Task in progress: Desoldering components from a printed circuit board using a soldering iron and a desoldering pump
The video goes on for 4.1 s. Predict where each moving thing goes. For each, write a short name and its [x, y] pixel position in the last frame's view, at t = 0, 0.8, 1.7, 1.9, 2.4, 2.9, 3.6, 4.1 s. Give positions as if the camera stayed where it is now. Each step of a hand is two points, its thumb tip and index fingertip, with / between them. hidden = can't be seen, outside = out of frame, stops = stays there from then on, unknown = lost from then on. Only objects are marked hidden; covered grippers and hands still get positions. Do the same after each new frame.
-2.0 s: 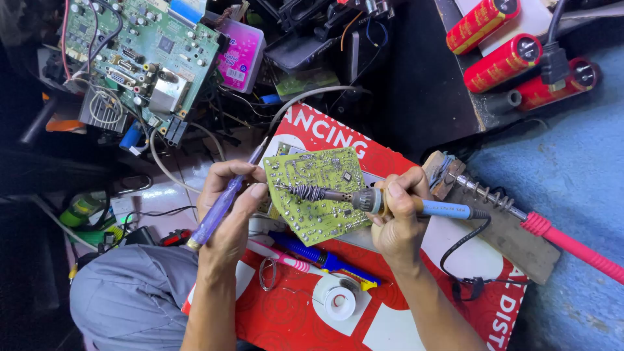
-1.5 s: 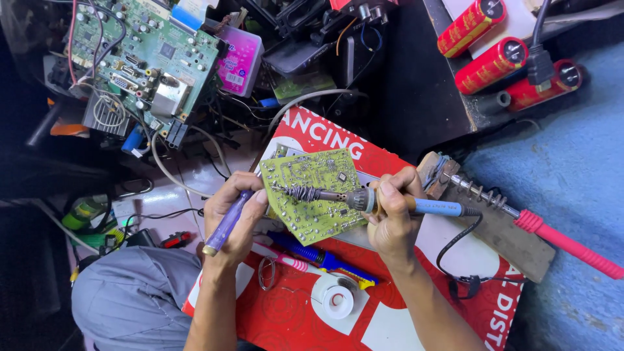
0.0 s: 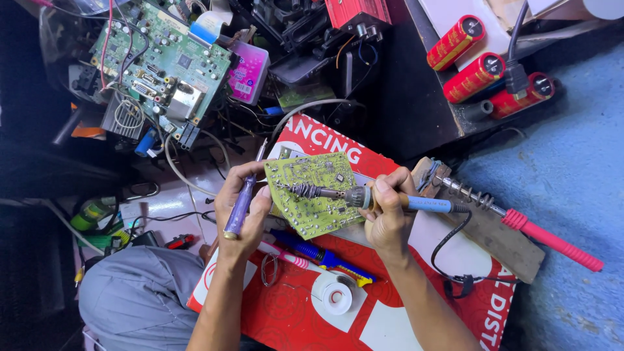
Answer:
blue-handled soldering iron: [371, 198] [371, 198] [369, 199] [369, 199] [386, 199] [371, 195] [369, 181] [372, 187]
purple tester screwdriver: [245, 196] [245, 205] [242, 211] [242, 211] [247, 212] stops
left hand: [267, 190]/[266, 167] [266, 191]/[269, 184] [266, 193]/[269, 192] [266, 192]/[270, 192] [272, 186]/[276, 187] [275, 187]/[278, 186] [272, 184]/[275, 173] [274, 185]/[276, 179]
right hand: [381, 180]/[386, 192] [380, 181]/[386, 192] [379, 181]/[385, 193] [379, 180]/[384, 193] [403, 181]/[401, 194] [406, 183]/[389, 189] [379, 189]/[380, 178] [393, 183]/[378, 182]

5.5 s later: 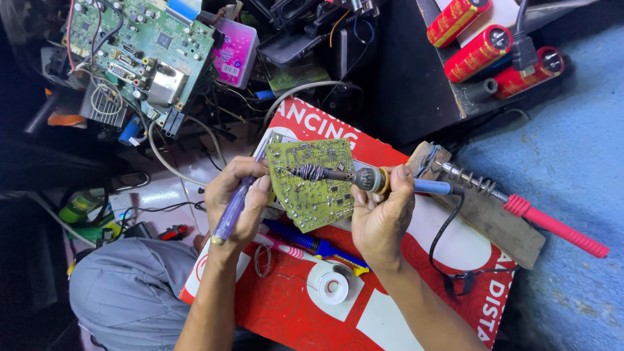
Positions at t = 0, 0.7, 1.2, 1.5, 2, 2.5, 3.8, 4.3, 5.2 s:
purple tester screwdriver: [237, 201] [242, 200] [246, 200] [251, 195] [250, 194] [252, 193] [245, 192] [244, 192] [250, 188]
left hand: [265, 178]/[269, 176] [266, 175]/[268, 171] [270, 174]/[271, 170] [267, 171]/[268, 166] [268, 170]/[266, 166] [268, 172]/[268, 162] [263, 169]/[264, 168] [265, 173]/[263, 165] [267, 171]/[267, 155]

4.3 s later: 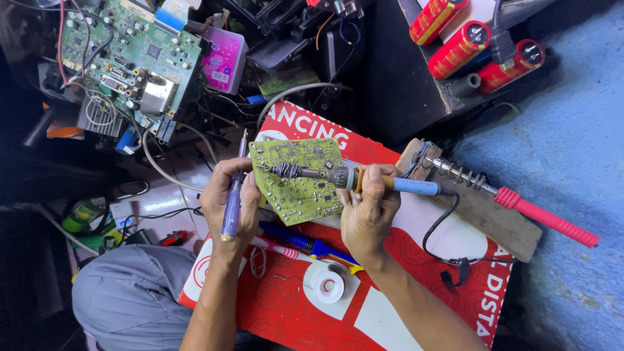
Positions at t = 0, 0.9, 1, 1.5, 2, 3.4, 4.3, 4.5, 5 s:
purple tester screwdriver: [235, 195] [239, 191] [241, 194] [240, 195] [238, 199] [234, 203] [219, 201] [222, 224] [219, 238]
left hand: [255, 176]/[253, 169] [254, 174]/[254, 158] [255, 175]/[255, 161] [255, 175]/[255, 165] [255, 176]/[261, 174] [253, 185]/[252, 173] [235, 174]/[244, 170] [238, 199]/[246, 192] [237, 206]/[240, 206]

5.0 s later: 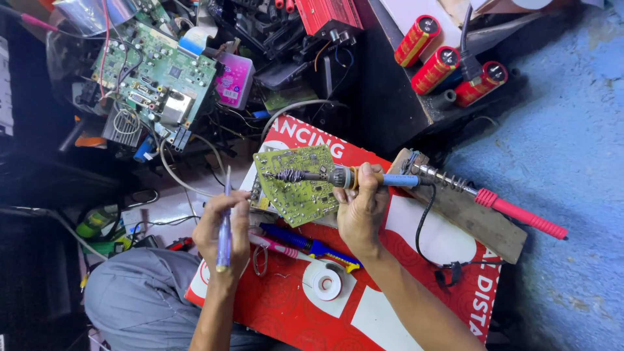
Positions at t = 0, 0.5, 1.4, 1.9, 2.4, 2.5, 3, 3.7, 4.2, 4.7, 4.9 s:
yellow-green circuit board: [297, 184] [303, 181] [294, 185] [337, 165] [332, 175] [331, 178] [332, 187] [333, 173] [329, 173] [325, 187] [324, 186]
blue-handled soldering iron: [349, 177] [364, 164] [318, 157] [369, 139] [365, 143] [365, 144] [361, 148] [366, 143] [359, 145] [351, 154] [350, 154]
purple tester screwdriver: [225, 229] [227, 172] [230, 182] [229, 175] [233, 181] [235, 185] [232, 223] [250, 197] [294, 199] [288, 212] [280, 214]
left hand: [241, 201]/[244, 202] [259, 145]/[265, 148] [262, 157]/[267, 149] [253, 152]/[257, 137] [255, 156]/[257, 137] [257, 161]/[254, 148] [261, 198]/[261, 192] [277, 175]/[280, 173] [313, 168]/[294, 137] [307, 178]/[292, 150] [305, 179]/[295, 149]
right hand: [364, 162]/[359, 176] [384, 169]/[376, 157] [278, 232]/[308, 178] [369, 189]/[374, 153] [356, 199]/[367, 160] [361, 201]/[368, 162] [366, 204]/[366, 166] [375, 189]/[373, 156] [367, 191]/[364, 161] [359, 206]/[353, 175] [360, 204]/[353, 173]

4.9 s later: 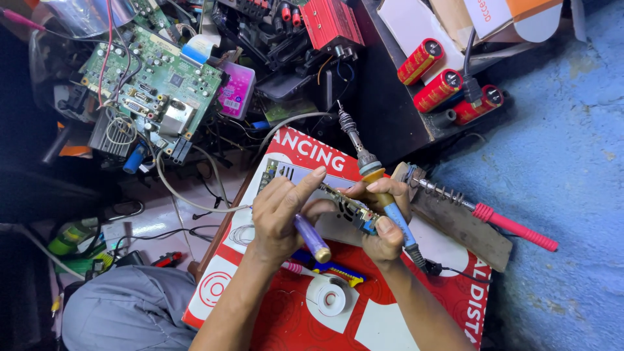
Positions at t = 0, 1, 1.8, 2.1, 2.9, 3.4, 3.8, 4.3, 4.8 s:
yellow-green circuit board: [349, 205] [347, 205] [345, 191] [344, 182] [337, 188] [313, 203] [299, 201] [308, 193] [310, 190]
blue-handled soldering iron: [371, 172] [369, 171] [372, 163] [378, 164] [371, 167] [350, 183] [329, 189] [331, 187] [335, 181]
purple tester screwdriver: [308, 234] [297, 230] [253, 201] [242, 202] [267, 216] [210, 219] [205, 188] [204, 179] [223, 140]
left hand: [332, 198]/[325, 168] [319, 191]/[323, 167] [275, 193]/[272, 168] [268, 199]/[270, 176] [313, 189]/[299, 189] [260, 202]/[252, 200] [234, 188]/[230, 177] [233, 181]/[230, 173] [246, 160]/[250, 154]
right hand: [384, 222]/[373, 191] [380, 222]/[370, 190] [385, 206]/[377, 177] [382, 205]/[379, 181] [365, 212]/[369, 184] [310, 239]/[334, 205] [282, 247]/[312, 212] [287, 243]/[314, 207] [289, 232]/[319, 199]

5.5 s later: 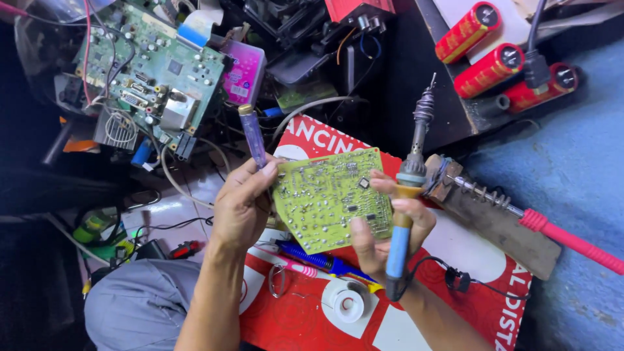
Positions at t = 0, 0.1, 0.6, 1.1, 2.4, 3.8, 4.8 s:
blue-handled soldering iron: [409, 182] [408, 179] [402, 182] [405, 182] [411, 186] [408, 196] [403, 197]
purple tester screwdriver: [256, 146] [256, 145] [253, 149] [252, 147] [254, 150] [283, 172] [290, 176]
left hand: [274, 169]/[286, 165] [271, 167]/[289, 166] [267, 169]/[286, 167] [267, 167]/[286, 165] [272, 167]/[284, 168] [283, 175]/[292, 173] [283, 177]/[289, 169]
right hand: [360, 221]/[396, 208] [355, 216]/[395, 205] [351, 217]/[390, 207] [353, 217]/[393, 206] [366, 233]/[402, 211] [362, 208]/[389, 216] [357, 208]/[381, 217]

